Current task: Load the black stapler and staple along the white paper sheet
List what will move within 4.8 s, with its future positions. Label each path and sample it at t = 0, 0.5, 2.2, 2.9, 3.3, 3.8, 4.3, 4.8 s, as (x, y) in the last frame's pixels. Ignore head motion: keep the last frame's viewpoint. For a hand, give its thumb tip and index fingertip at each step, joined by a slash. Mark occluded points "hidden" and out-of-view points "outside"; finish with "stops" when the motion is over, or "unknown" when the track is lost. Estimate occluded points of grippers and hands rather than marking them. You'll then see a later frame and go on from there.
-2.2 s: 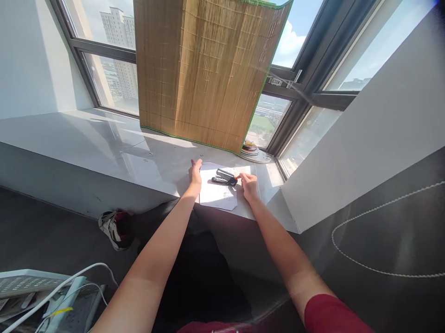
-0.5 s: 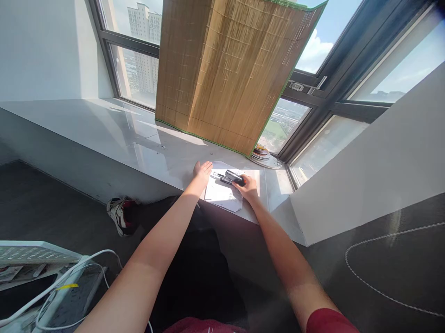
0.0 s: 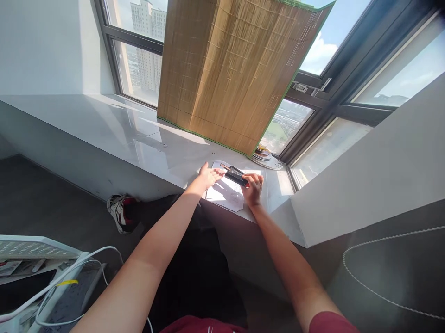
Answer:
left hand: (207, 162)/(219, 164) (206, 164)/(219, 162) (219, 167)/(218, 161) (220, 166)/(215, 160) (230, 174)/(225, 167) (234, 180)/(230, 172) (232, 172)/(231, 170) (233, 172)/(233, 171)
right hand: (244, 180)/(242, 178) (243, 183)/(236, 181) (241, 178)/(244, 180) (232, 181)/(239, 182) (234, 180)/(235, 173) (233, 181)/(232, 177) stops

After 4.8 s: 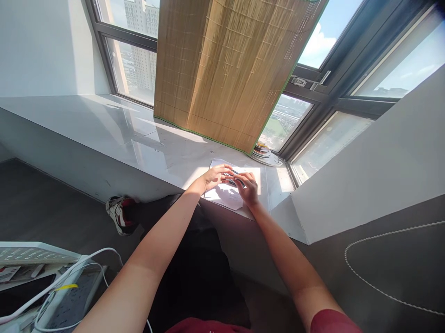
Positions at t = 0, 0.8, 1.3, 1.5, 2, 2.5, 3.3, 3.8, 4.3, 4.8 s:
short strip of staples: hidden hidden hidden hidden (246, 171) (259, 170) (254, 170) stops
left hand: (232, 171)/(232, 170) (232, 172)/(234, 170) (234, 170)/(238, 176) (234, 171)/(239, 176) unknown
right hand: (235, 178)/(232, 178) (231, 181)/(232, 181) (229, 183)/(228, 183) (228, 183)/(227, 183) (245, 172)/(245, 171) (257, 169)/(260, 172) (253, 167)/(253, 170) (226, 177)/(228, 171) stops

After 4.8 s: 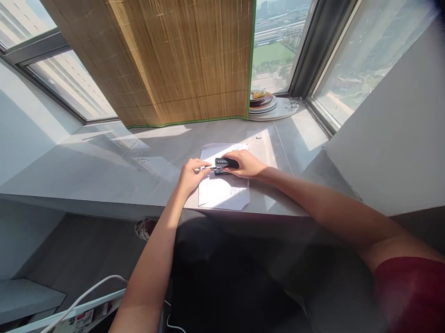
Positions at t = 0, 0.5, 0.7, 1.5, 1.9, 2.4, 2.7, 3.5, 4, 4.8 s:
black stapler: (225, 166) (225, 167) (225, 167) (228, 170) (239, 150) (253, 159) (248, 166) (241, 173) (243, 175) (241, 177)
white paper sheets with handwriting: (224, 178) (224, 178) (224, 178) (224, 178) (225, 178) (216, 175) (209, 174) stops
left hand: (211, 170)/(213, 167) (212, 173)/(212, 169) (211, 173)/(212, 170) (217, 177)/(216, 162) (218, 174)/(221, 165) (231, 187)/(233, 173) (226, 195)/(237, 184) (229, 200)/(235, 195) (230, 201)/(232, 198) (229, 199)/(236, 195)
right hand: (223, 170)/(223, 165) (224, 172)/(222, 166) (224, 171)/(222, 166) (225, 176)/(220, 166) (235, 154)/(233, 145) (247, 166)/(245, 159) (243, 175)/(241, 169) (222, 165)/(239, 173) (227, 166)/(244, 176) (228, 168)/(241, 178)

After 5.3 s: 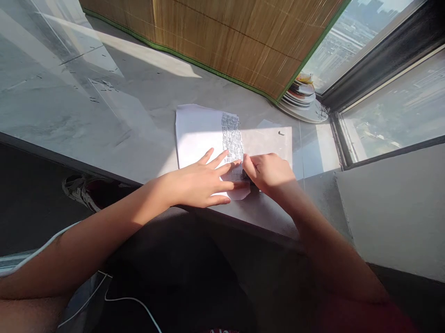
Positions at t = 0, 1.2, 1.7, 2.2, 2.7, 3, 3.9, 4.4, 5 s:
black stapler: (251, 175) (270, 168) (218, 135) (279, 169) (279, 169) (279, 169) (279, 169) (234, 146) (226, 142)
white paper sheets with handwriting: (211, 152) (213, 154) (239, 175) stops
left hand: (229, 199)/(235, 192) (227, 197)/(244, 183) (204, 139)/(193, 158) (210, 143)/(195, 158) (193, 147)/(186, 167) (186, 156)/(183, 175) (205, 146)/(211, 142) (205, 154)/(209, 140) (205, 156)/(208, 138)
right hand: (242, 157)/(248, 177) (272, 177)/(276, 169) (218, 142)/(221, 142) (311, 137)/(290, 153) (224, 113)/(231, 105) (170, 93)/(181, 85) (228, 118)/(233, 109) (234, 123)/(240, 129) (237, 143)/(233, 130)

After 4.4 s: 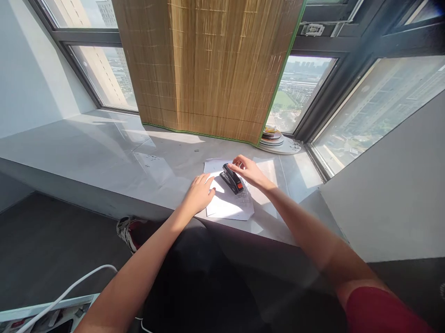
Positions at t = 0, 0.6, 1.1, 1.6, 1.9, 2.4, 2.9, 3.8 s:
black stapler: (232, 179) (227, 177) (226, 178) (225, 179) (224, 174) (220, 176) (219, 177) (229, 176)
left hand: (213, 187)/(215, 178) (213, 188)/(214, 176) (214, 189)/(213, 173) (202, 172)/(200, 161) (187, 169)/(199, 165) (194, 173)/(204, 171) (195, 175)/(203, 168) (216, 185)/(215, 179)
right hand: (227, 165)/(233, 168) (233, 177)/(229, 169) (238, 175)/(232, 175) (228, 180)/(226, 175) (228, 177)/(222, 174) (225, 183)/(216, 186) (224, 185)/(216, 184) (225, 175)/(227, 168)

